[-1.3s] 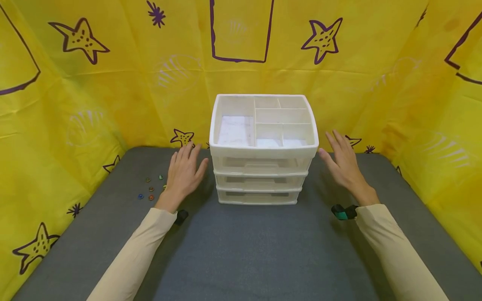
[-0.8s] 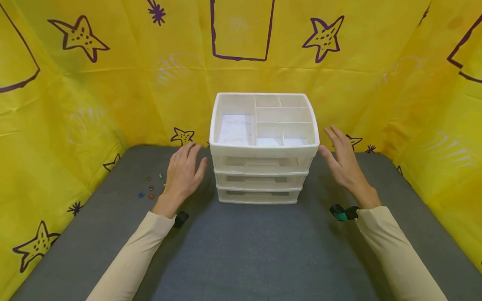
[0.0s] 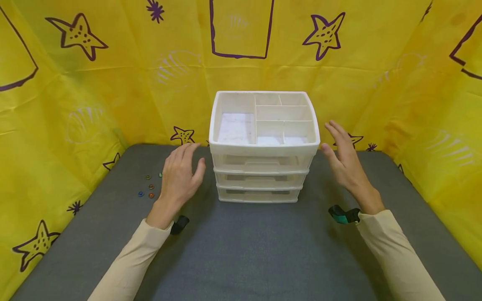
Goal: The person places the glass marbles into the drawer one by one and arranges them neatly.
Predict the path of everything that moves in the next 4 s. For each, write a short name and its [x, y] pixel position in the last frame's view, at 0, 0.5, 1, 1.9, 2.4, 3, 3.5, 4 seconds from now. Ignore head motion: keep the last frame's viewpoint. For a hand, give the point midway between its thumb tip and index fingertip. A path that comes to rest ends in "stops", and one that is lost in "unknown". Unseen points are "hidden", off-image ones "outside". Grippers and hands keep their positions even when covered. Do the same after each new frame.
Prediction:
left hand: [197, 152] [200, 153] [221, 163] [260, 179] [266, 177] [265, 171] stops
right hand: [323, 133] [320, 131] [313, 130] [305, 129] stops

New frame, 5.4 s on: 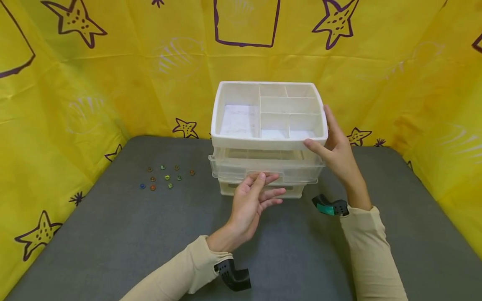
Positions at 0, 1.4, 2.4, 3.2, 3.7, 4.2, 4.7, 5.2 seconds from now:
left hand: [266, 175] [266, 185] [267, 187] [268, 191] stops

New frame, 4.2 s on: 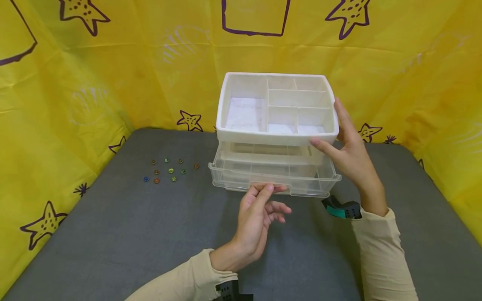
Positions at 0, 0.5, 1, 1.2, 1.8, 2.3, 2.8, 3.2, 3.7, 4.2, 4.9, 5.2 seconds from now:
left hand: [271, 188] [272, 190] [272, 191] [272, 191] [273, 192] [274, 193] [276, 194] [280, 200] [286, 217] [274, 220] [260, 232] [250, 224]

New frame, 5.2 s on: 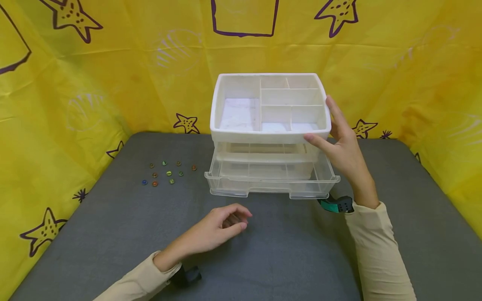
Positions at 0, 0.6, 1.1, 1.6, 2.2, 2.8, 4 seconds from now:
left hand: [247, 223] [227, 203] [214, 189] [203, 174] [195, 167] [193, 168] [197, 170]

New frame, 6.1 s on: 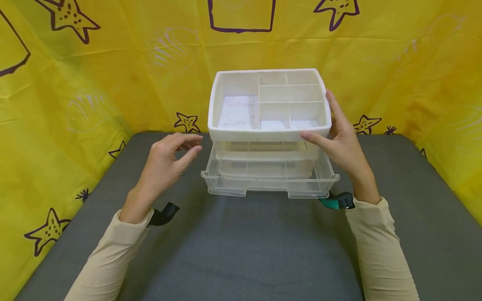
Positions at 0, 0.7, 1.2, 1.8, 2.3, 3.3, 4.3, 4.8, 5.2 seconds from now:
amber glass marble: hidden hidden [229, 146] [244, 149] [255, 156] [256, 161] [264, 173] [262, 176] hidden
left hand: [197, 145] [206, 144] [230, 148] [244, 152] [256, 158] [257, 164] [264, 177] [261, 179] [263, 175]

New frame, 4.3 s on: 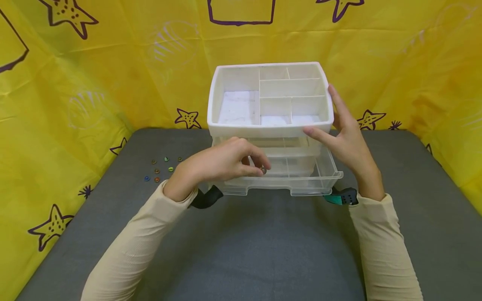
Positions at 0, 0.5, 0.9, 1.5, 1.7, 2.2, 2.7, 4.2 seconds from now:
left hand: [264, 174] [261, 177] [263, 173] [255, 159] [248, 157] [233, 155] [218, 152] [200, 160]

